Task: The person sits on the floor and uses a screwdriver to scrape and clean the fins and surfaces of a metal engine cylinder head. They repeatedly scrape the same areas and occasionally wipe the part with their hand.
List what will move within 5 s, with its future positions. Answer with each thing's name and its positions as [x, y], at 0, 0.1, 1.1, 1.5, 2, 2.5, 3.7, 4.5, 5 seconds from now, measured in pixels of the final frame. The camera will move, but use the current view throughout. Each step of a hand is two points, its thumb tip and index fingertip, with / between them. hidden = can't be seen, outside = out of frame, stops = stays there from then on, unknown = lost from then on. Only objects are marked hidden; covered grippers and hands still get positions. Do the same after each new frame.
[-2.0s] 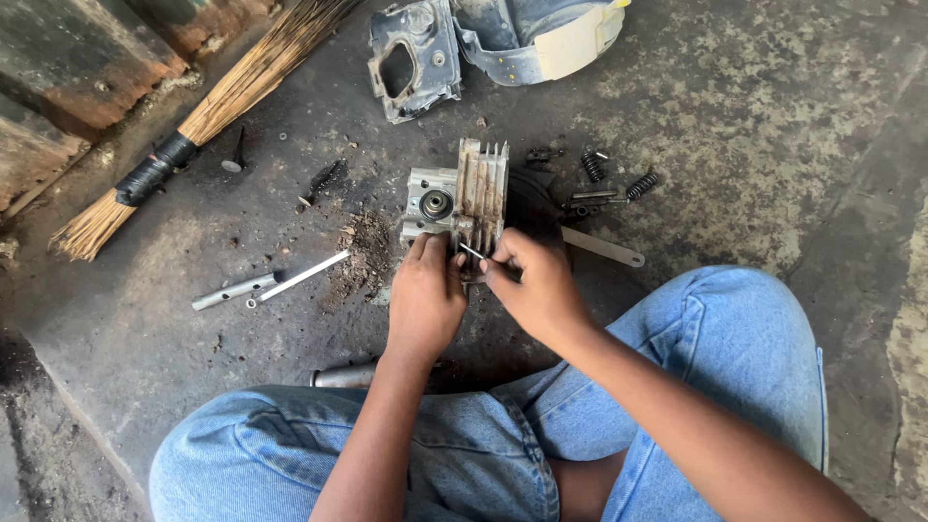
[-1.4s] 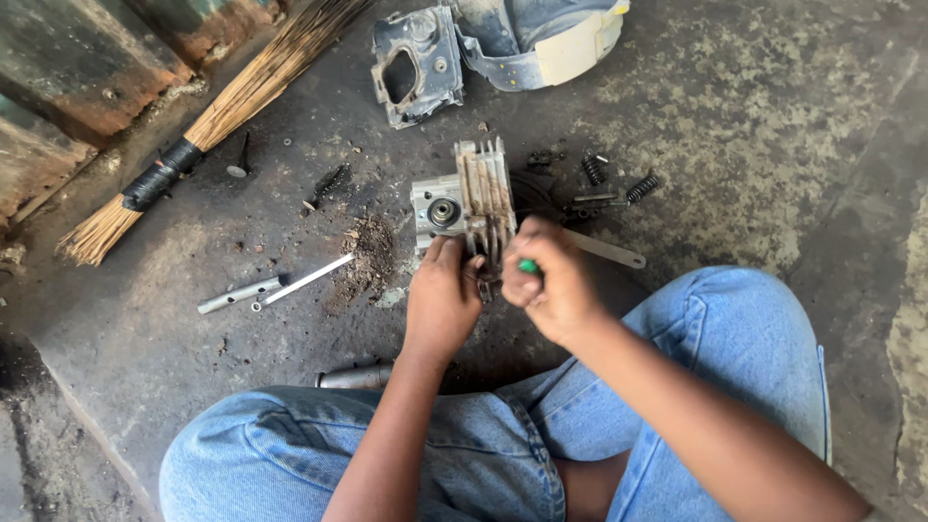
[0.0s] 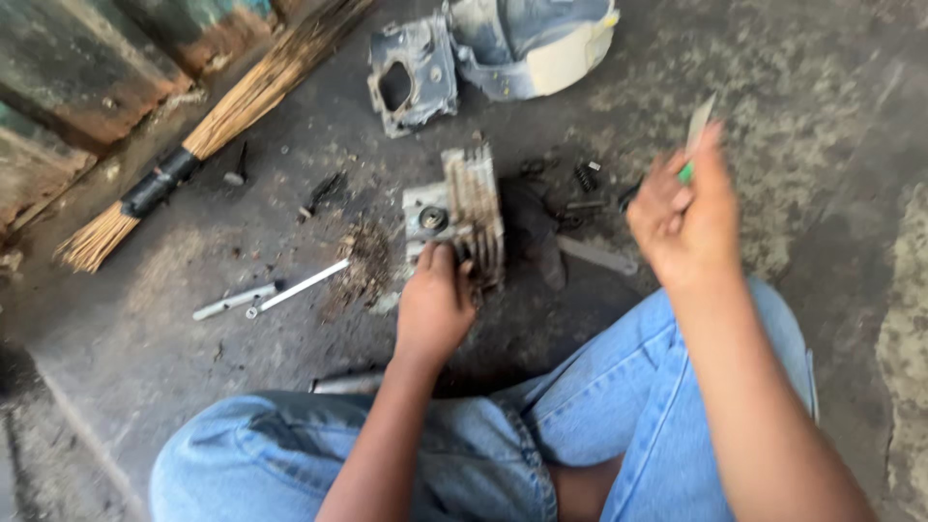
finned metal cylinder head: [457, 218] [451, 217] [436, 222] [435, 222] [439, 223] [439, 223] [496, 217] stops
green-handled screwdriver: [693, 148] [619, 168] [541, 213] [541, 216] [539, 229] [542, 234] [527, 230] [557, 222] [529, 245]
left hand: [465, 266]/[452, 255] [455, 264]/[443, 253] [414, 232]/[416, 253] [428, 231]/[412, 248] [346, 229]/[377, 252] [361, 232]/[362, 249] [506, 275]/[482, 223] stops
right hand: [722, 116]/[687, 164] [622, 165]/[623, 186] [542, 214]/[543, 229] [540, 218]/[543, 230] [536, 239]/[539, 234] [542, 241]/[543, 237] [523, 237]/[529, 225] [545, 240]/[545, 232] [524, 249]/[528, 244]

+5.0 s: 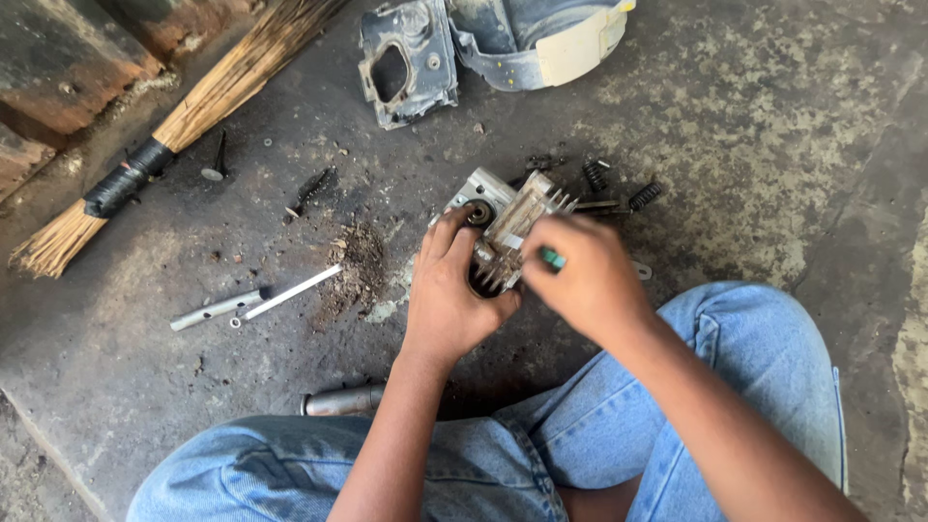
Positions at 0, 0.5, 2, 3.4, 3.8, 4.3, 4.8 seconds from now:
green-handled screwdriver: [539, 252] [529, 262] [573, 241] [545, 253] [554, 241] [542, 248] [539, 248]
left hand: [512, 291]/[484, 229] [514, 289]/[487, 234] [516, 294]/[481, 229] [531, 283]/[487, 269] [541, 279]/[488, 268] [537, 290]/[486, 271] [525, 289]/[482, 273]
right hand: [534, 256]/[538, 251] [522, 268]/[529, 261] [558, 254]/[564, 247] [542, 249]/[550, 250] [548, 236]/[558, 234] [540, 255]/[554, 253] [539, 258]/[545, 256]

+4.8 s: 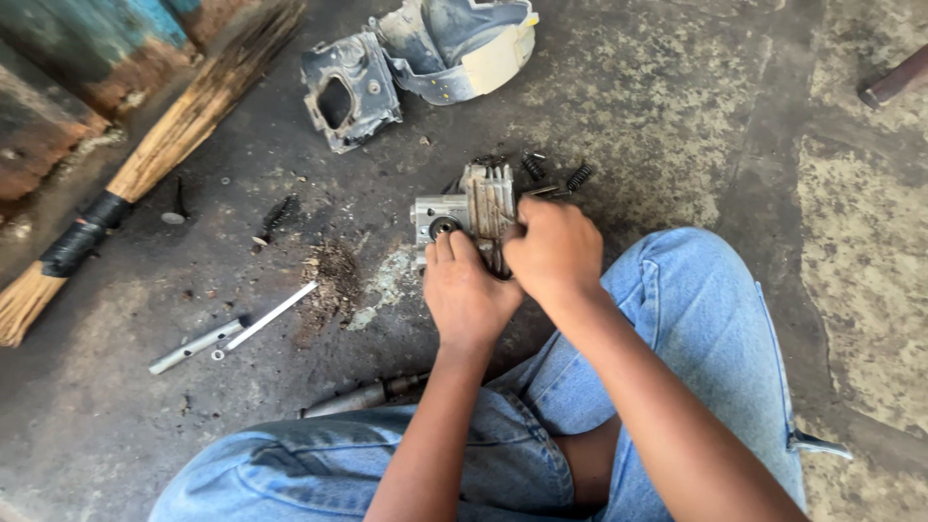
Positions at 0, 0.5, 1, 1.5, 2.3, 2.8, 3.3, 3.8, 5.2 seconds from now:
green-handled screwdriver: [515, 222] [499, 213] [502, 218] [517, 223] [533, 228] [532, 227] [537, 193] [546, 139] [561, 156]
left hand: [510, 259]/[472, 251] [497, 258]/[467, 253] [508, 248]/[462, 246] [512, 257]/[475, 252] [533, 271]/[481, 255] [540, 272]/[483, 254] [543, 264]/[472, 228] [486, 291]/[450, 231] [489, 285]/[453, 228]
right hand: [517, 230]/[521, 228] [513, 227]/[511, 219] [510, 235]/[512, 224] [523, 225]/[525, 219] [529, 230]/[539, 224] [527, 229]/[539, 226] [530, 198]/[539, 189] [553, 132]/[548, 114] [636, 75]/[621, 125]

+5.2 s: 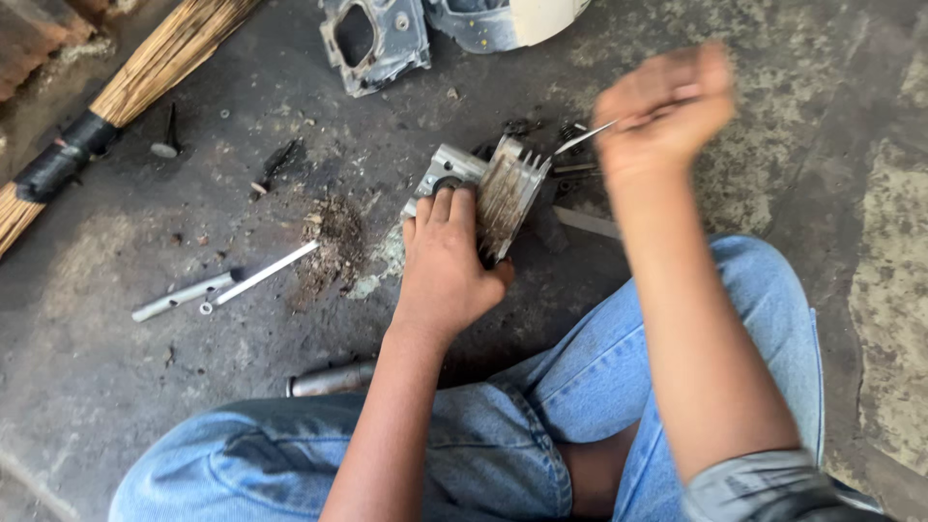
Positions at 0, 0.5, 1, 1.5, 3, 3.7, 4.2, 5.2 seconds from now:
green-handled screwdriver: [609, 125] [566, 156] [606, 121] [599, 115] [606, 104] [548, 167] [541, 167] [566, 147]
right hand: [727, 32]/[692, 96] [666, 53]/[646, 116] [713, 24]/[675, 95] [702, 11]/[675, 82] outside/[669, 74] [611, 47]/[609, 107] [622, 46]/[608, 109] [636, 29]/[623, 94]

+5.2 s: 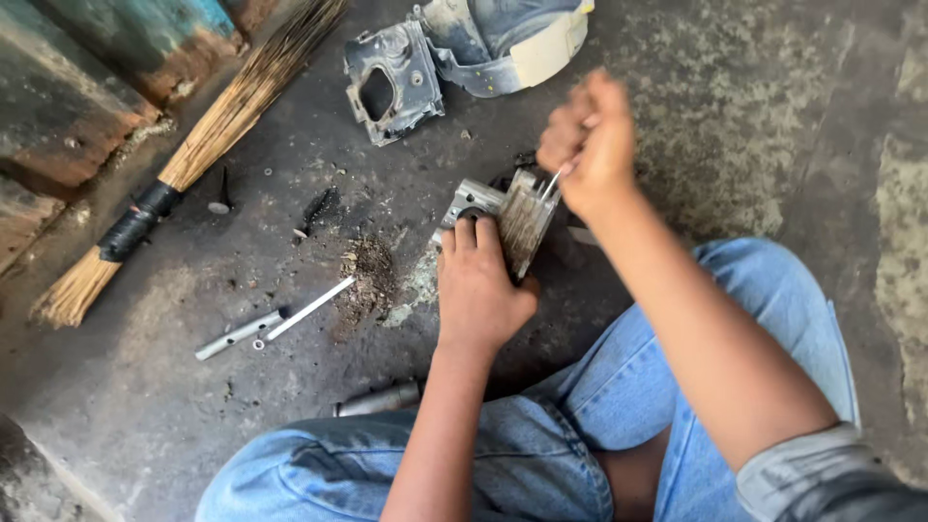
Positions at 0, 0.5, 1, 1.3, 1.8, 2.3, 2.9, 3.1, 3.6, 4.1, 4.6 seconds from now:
green-handled screwdriver: [561, 171] [553, 175] [542, 184] [544, 195] [583, 153] [579, 153] [585, 142] [567, 166] [596, 112] [576, 163] [569, 159]
right hand: [606, 65]/[604, 119] [598, 75]/[601, 123] [586, 76]/[593, 125] [595, 89]/[598, 138] [651, 68]/[644, 120] [647, 63]/[646, 110] [657, 45]/[655, 100] [614, 52]/[602, 108] [672, 4]/[654, 63] [647, 66]/[628, 118] [648, 69]/[622, 110]

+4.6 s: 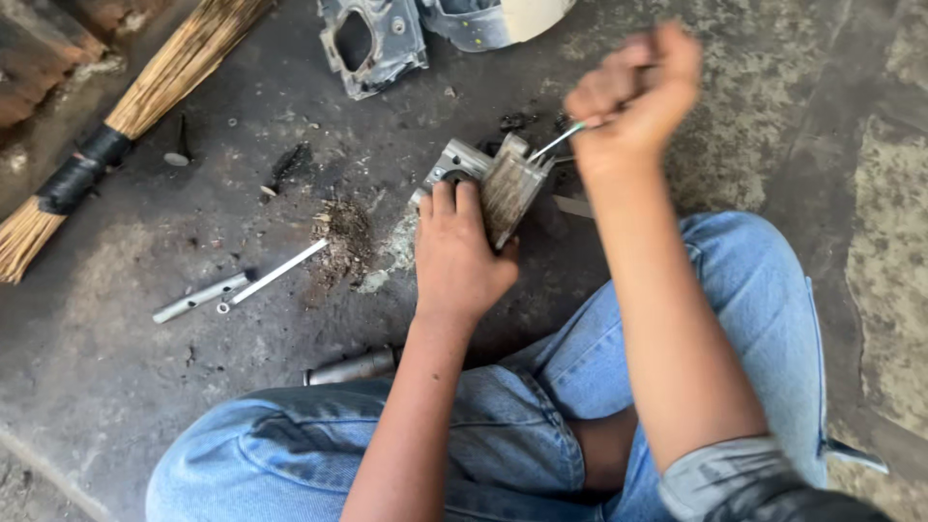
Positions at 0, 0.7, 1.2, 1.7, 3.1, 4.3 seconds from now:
green-handled screwdriver: [577, 128] [577, 126] [582, 123] [554, 177] [561, 145] [532, 145]
left hand: [506, 240]/[474, 197] [509, 241]/[478, 199] [510, 243]/[478, 202] [520, 279]/[480, 188] [524, 268]/[477, 183] [522, 276]/[472, 192]
right hand: [673, 33]/[640, 77] [658, 32]/[631, 77] [672, 32]/[643, 79] [622, 63]/[596, 111] [640, 43]/[582, 86] [571, 39]/[535, 83]

